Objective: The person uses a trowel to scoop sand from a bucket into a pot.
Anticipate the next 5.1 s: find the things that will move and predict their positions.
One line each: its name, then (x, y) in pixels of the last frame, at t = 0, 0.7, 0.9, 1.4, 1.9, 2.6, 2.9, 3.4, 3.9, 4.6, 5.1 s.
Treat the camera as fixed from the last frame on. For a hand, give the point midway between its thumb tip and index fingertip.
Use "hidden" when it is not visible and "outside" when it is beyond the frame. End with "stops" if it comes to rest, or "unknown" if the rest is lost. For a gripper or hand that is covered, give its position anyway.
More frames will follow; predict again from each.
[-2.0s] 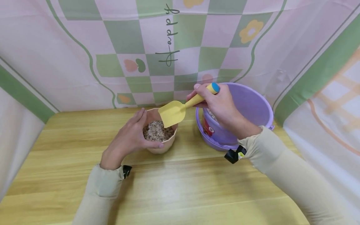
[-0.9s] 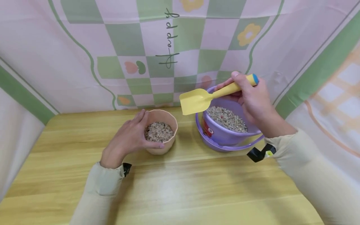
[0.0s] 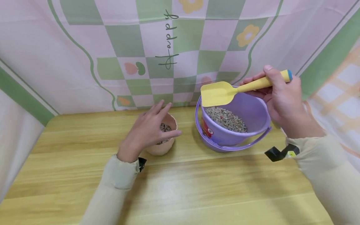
yellow plastic trowel with blue end cap: (240, 89) (251, 95) (251, 98) (249, 100) (249, 102) (249, 102) (248, 102) (245, 104) (244, 105) (236, 106) (236, 106)
left hand: (183, 118) (208, 113) (212, 113) (219, 112) (223, 113) stops
right hand: (267, 72) (275, 79) (273, 82) (267, 85) (263, 87) (259, 88) (258, 89) (254, 91) (253, 92) (245, 93) (246, 92)

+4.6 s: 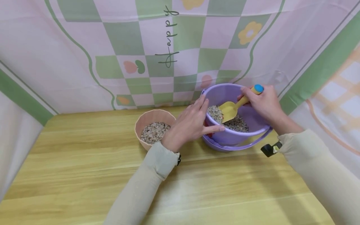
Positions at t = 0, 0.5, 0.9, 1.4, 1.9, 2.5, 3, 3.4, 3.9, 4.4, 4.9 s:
right hand: (247, 91) (248, 91) (250, 90) (250, 90) (249, 89) (251, 89) (252, 89) (254, 88) (257, 89) (258, 89) (260, 88)

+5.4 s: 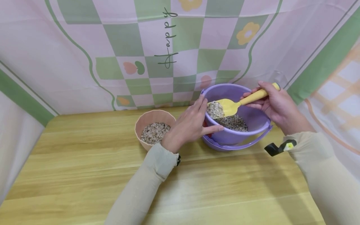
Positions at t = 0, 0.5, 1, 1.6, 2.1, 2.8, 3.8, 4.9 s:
yellow plastic trowel with blue end cap: (240, 103) (243, 102) (246, 100) (248, 98) (248, 96) (237, 97) (222, 100) (201, 105)
right hand: (262, 86) (266, 85) (271, 84) (277, 81) (276, 79) (265, 80) (248, 82) (224, 86)

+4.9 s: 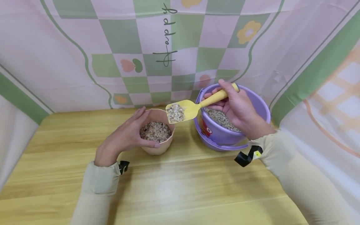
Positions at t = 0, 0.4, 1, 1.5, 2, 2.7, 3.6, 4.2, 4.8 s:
yellow plastic trowel with blue end cap: (200, 105) (195, 106) (189, 108) (186, 109) (183, 108) (188, 105) (216, 91) (236, 87) (247, 91)
right hand: (224, 86) (216, 88) (207, 90) (200, 93) (195, 97) (202, 91) (238, 76) (263, 72) (272, 77)

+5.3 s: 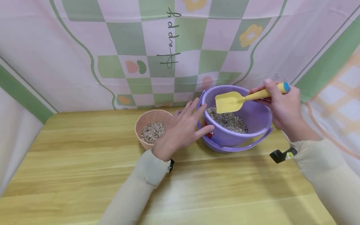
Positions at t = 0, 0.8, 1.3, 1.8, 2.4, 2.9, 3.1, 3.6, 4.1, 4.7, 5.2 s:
yellow plastic trowel with blue end cap: (247, 97) (251, 100) (251, 103) (246, 107) (241, 110) (238, 109) stops
right hand: (268, 84) (264, 86) (259, 91) (254, 95) (250, 97) (247, 96) (246, 95) (248, 94) (250, 93) (252, 92) (254, 92)

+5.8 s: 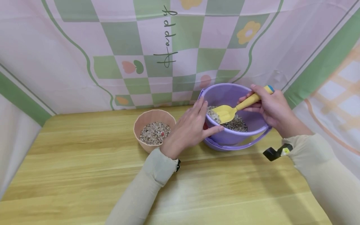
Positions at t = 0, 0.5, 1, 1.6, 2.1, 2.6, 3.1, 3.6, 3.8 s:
yellow plastic trowel with blue end cap: (237, 108) (239, 108) (240, 107) (244, 106) (249, 104) (252, 101) (249, 97) (242, 97) (237, 98)
right hand: (255, 91) (258, 92) (262, 90) (269, 89) (277, 87) (279, 84) (279, 79) (272, 78) (267, 79)

